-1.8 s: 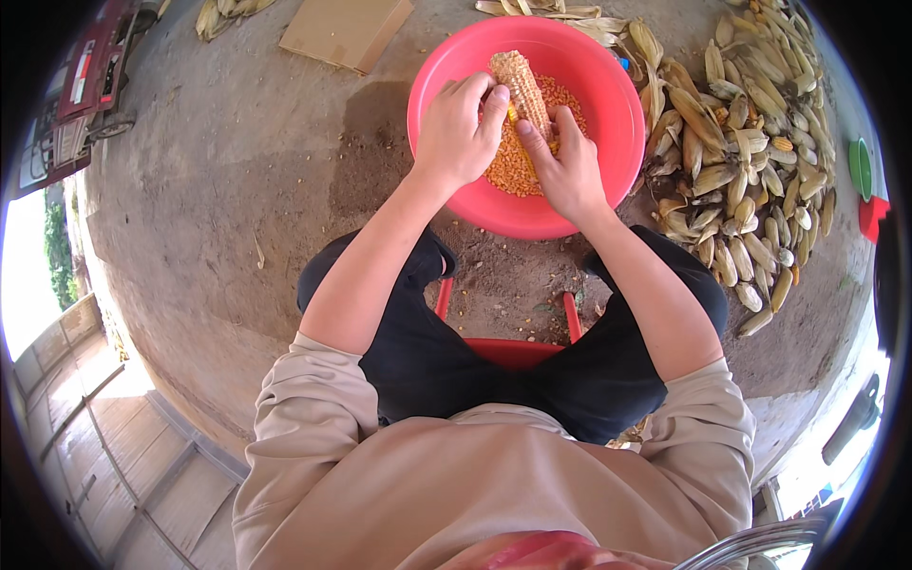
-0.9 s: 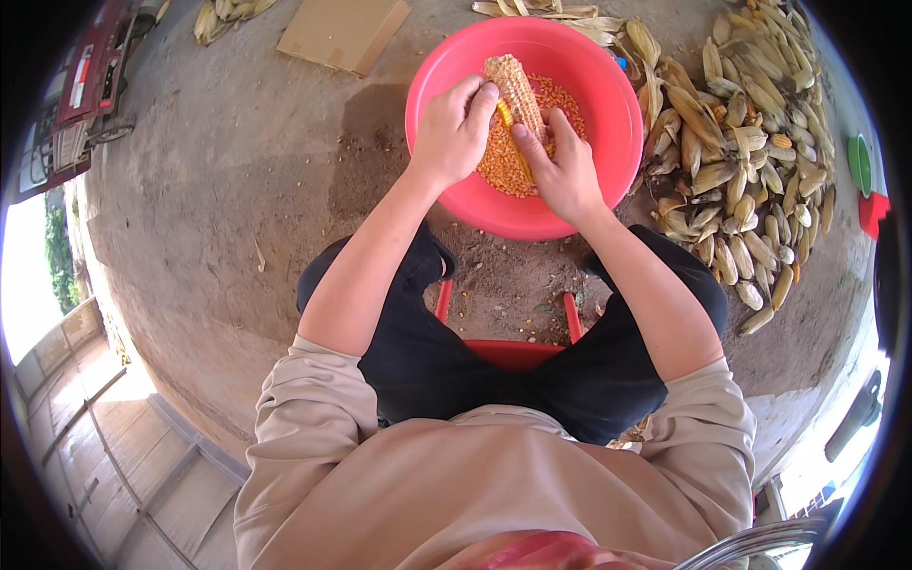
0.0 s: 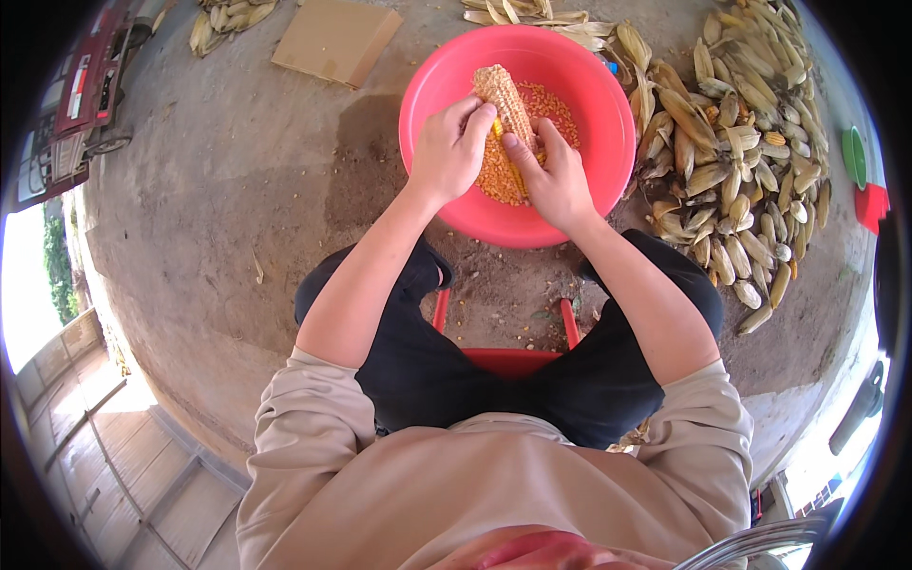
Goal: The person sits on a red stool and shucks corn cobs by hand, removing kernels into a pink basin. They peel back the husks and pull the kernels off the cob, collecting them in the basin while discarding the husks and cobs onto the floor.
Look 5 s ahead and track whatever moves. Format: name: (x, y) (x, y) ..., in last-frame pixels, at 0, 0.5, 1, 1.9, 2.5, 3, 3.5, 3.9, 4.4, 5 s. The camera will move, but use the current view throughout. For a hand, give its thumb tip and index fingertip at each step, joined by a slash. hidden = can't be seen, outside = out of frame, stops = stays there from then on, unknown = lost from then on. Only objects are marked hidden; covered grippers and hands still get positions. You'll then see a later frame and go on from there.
partly shelled corn cob: (509, 120) (507, 124) (509, 134) (510, 124) (510, 115) (516, 108) (514, 103) (513, 106) (522, 101) (527, 110)
left hand: (490, 108)/(484, 131) (487, 100)/(475, 139) (474, 98)/(483, 134) (498, 108)/(485, 137) (502, 113)/(494, 131) (481, 95)/(497, 119) (485, 98)/(497, 125) (506, 111)/(496, 131) (489, 103)/(491, 118) (498, 114)/(508, 120)
right hand: (507, 136)/(524, 138) (507, 135)/(513, 151) (512, 131)/(502, 154) (510, 133)/(514, 144) (491, 163)/(510, 135) (497, 163)/(517, 119) (511, 166)/(506, 124) (500, 170)/(511, 115) (517, 159)/(517, 119) (551, 125)/(523, 127)

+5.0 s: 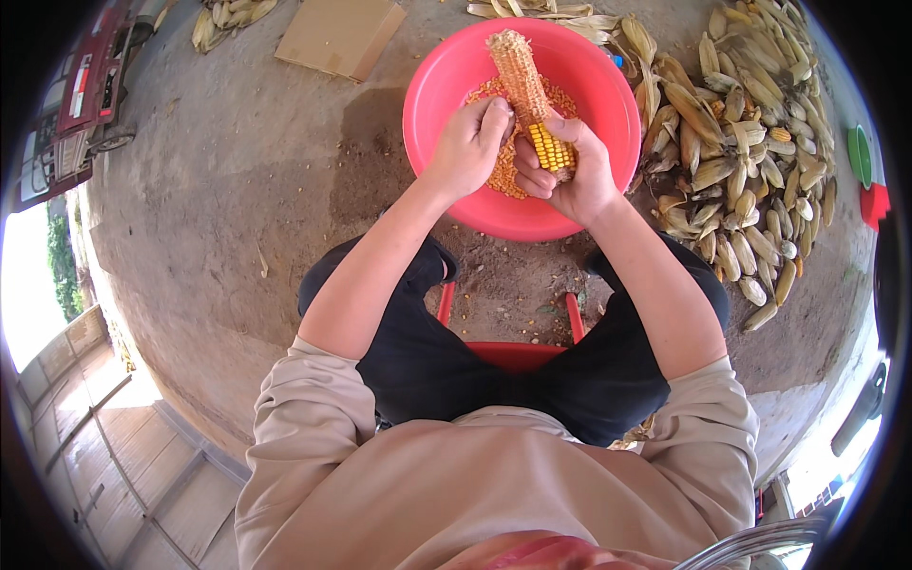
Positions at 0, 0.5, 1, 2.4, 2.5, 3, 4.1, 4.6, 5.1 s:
partly shelled corn cob: (530, 103) (530, 117) (532, 117) (537, 119) (537, 120) (544, 123) (519, 98) (474, 107) (475, 107)
left hand: (501, 106)/(511, 113) (520, 113)/(531, 102) (515, 110)/(544, 136) (518, 114)/(530, 129) (517, 114)/(527, 129) (525, 131)/(525, 128) (521, 103)/(520, 91) (455, 75)/(493, 81) (464, 79)/(499, 87)
right hand: (554, 116)/(526, 119) (546, 104)/(505, 127) (545, 107)/(504, 131) (558, 105)/(508, 122) (558, 104)/(508, 117) (560, 109)/(524, 116) (564, 86)/(512, 100) (532, 109)/(491, 98) (515, 124)/(498, 96)

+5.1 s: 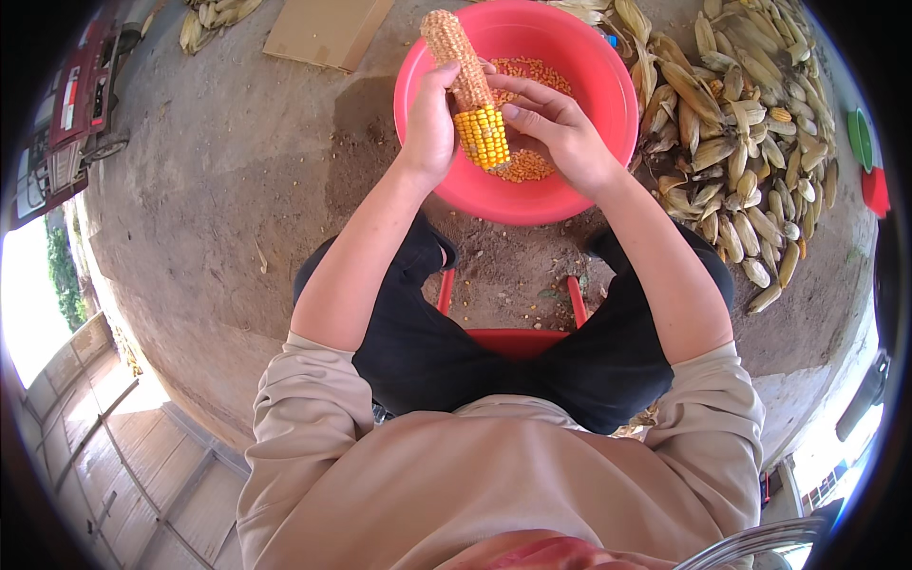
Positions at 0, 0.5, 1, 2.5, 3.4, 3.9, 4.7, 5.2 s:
partly shelled corn cob: (466, 91) (568, 115) (802, 434) hidden (659, 381) stops
whole ear of corn: hidden hidden hidden (702, 150) (734, 418) (650, 414) (661, 386) (646, 401)
left hand: (452, 61)/(489, 69) (538, 138)/(525, 117) (493, 119)/(485, 121) (534, 188)/(533, 176) (710, 426)/(749, 411) (638, 410)/(664, 409) (684, 380)/(686, 363) (668, 392)/(671, 386)
right hand: (506, 105)/(488, 78) (576, 133)/(595, 112) (769, 462)/(769, 469) (680, 139)/(686, 154) (737, 430)/(730, 422) (651, 438)/(643, 430) (633, 390)/(656, 392) (654, 404)/(646, 381)

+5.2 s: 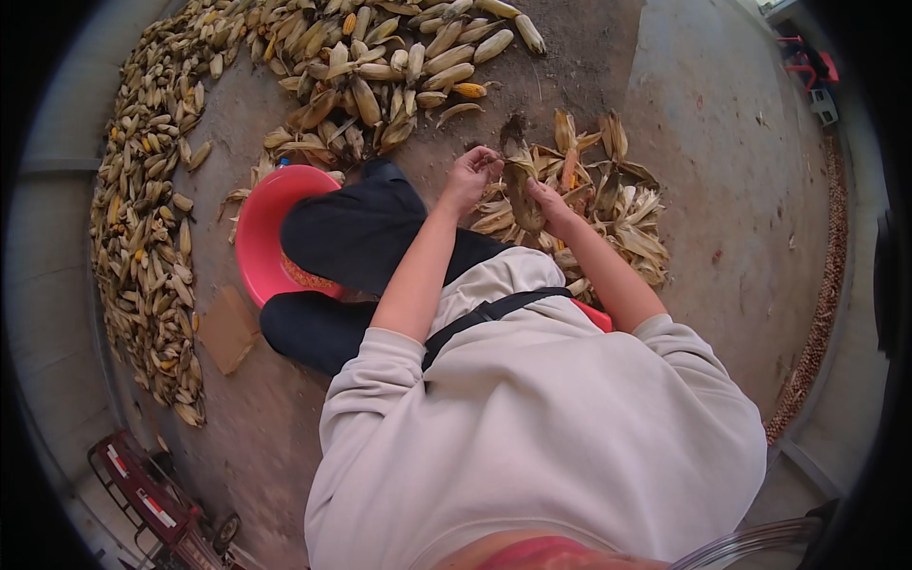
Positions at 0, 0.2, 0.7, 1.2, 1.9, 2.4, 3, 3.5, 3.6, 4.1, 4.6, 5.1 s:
whole ear of corn: (522, 187) (525, 188) (533, 191) (627, 151) (507, 163) (506, 175) (508, 177) (522, 164) (531, 157) (520, 162) (542, 142) (578, 122)
left hand: (500, 162)/(496, 159) (503, 167)/(501, 163) (520, 179)/(515, 176) (506, 181)/(499, 177) (484, 150)/(484, 146) (475, 141)/(478, 141) (470, 143)/(474, 143) (470, 152)/(472, 157) (475, 157)/(477, 163) (488, 156)/(484, 132) (500, 181)/(507, 181) (516, 190)/(519, 191)
right hand: (527, 177)/(512, 184) (536, 170)/(511, 182) (546, 156)/(520, 170) (657, 145)/(625, 132) (503, 150)/(494, 147) (502, 157)/(491, 145) (502, 162)/(493, 150) (532, 141)/(515, 139) (543, 134)/(524, 132) (524, 141)/(514, 135) (558, 121)/(544, 120) (604, 100)/(593, 94)

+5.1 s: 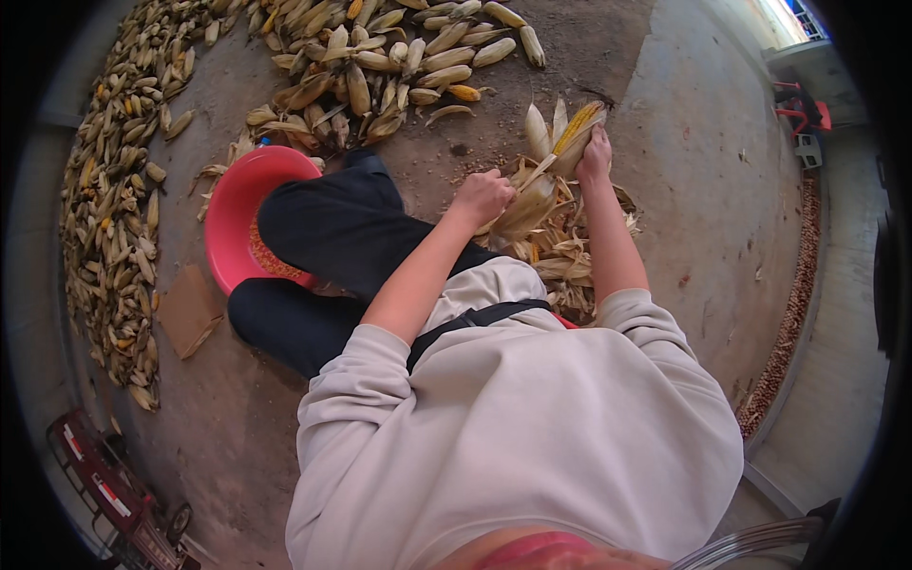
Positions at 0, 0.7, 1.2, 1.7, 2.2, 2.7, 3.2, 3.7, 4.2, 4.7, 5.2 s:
whole ear of corn: (573, 141) (542, 137) (479, 137) (473, 134) (472, 134) (467, 134) (468, 135) (489, 134) (502, 160) (514, 157) (574, 124)
left hand: (503, 200)/(505, 201) (492, 173)/(481, 147) (489, 164)/(470, 125) (489, 152)/(469, 125) (485, 148)/(463, 125) (470, 144)/(450, 124) (464, 139)/(460, 125) (480, 149)/(473, 130) (492, 168)/(488, 133) (483, 163)/(485, 164) (476, 180)/(480, 174)
right hand: (600, 123)/(589, 116) (540, 122)/(548, 108) (467, 141)/(484, 118) (473, 115)/(478, 108) (471, 116)/(485, 115) (458, 143)/(469, 132) (477, 130)/(469, 124) (489, 133)/(484, 133) (507, 176)/(509, 141) (519, 170)/(523, 142) (561, 126)/(569, 124)

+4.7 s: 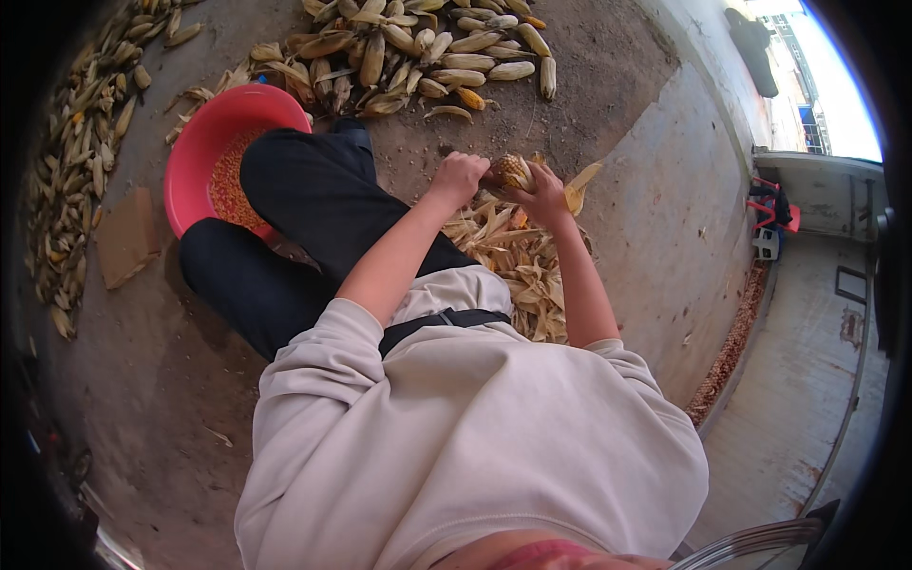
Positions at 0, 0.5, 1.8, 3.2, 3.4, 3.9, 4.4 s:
whole ear of corn: (513, 175) (576, 164) (598, 177) (496, 188) (498, 189) (475, 185) (480, 197)
bunch of dry corn husks: hidden hidden (536, 203) (575, 216) (565, 218) (563, 202) (565, 200)
left hand: (482, 172)/(483, 173) (467, 185)/(472, 181) (518, 210)/(497, 206) (486, 174)/(486, 173) (484, 173)/(486, 171) (481, 196)/(493, 175) (486, 212)/(494, 190)
right hand: (514, 189)/(525, 165) (565, 162)/(570, 162) (622, 165)/(608, 162) (514, 220)/(521, 193) (520, 228)/(524, 206) (516, 206)/(520, 199) (520, 220)/(530, 208)

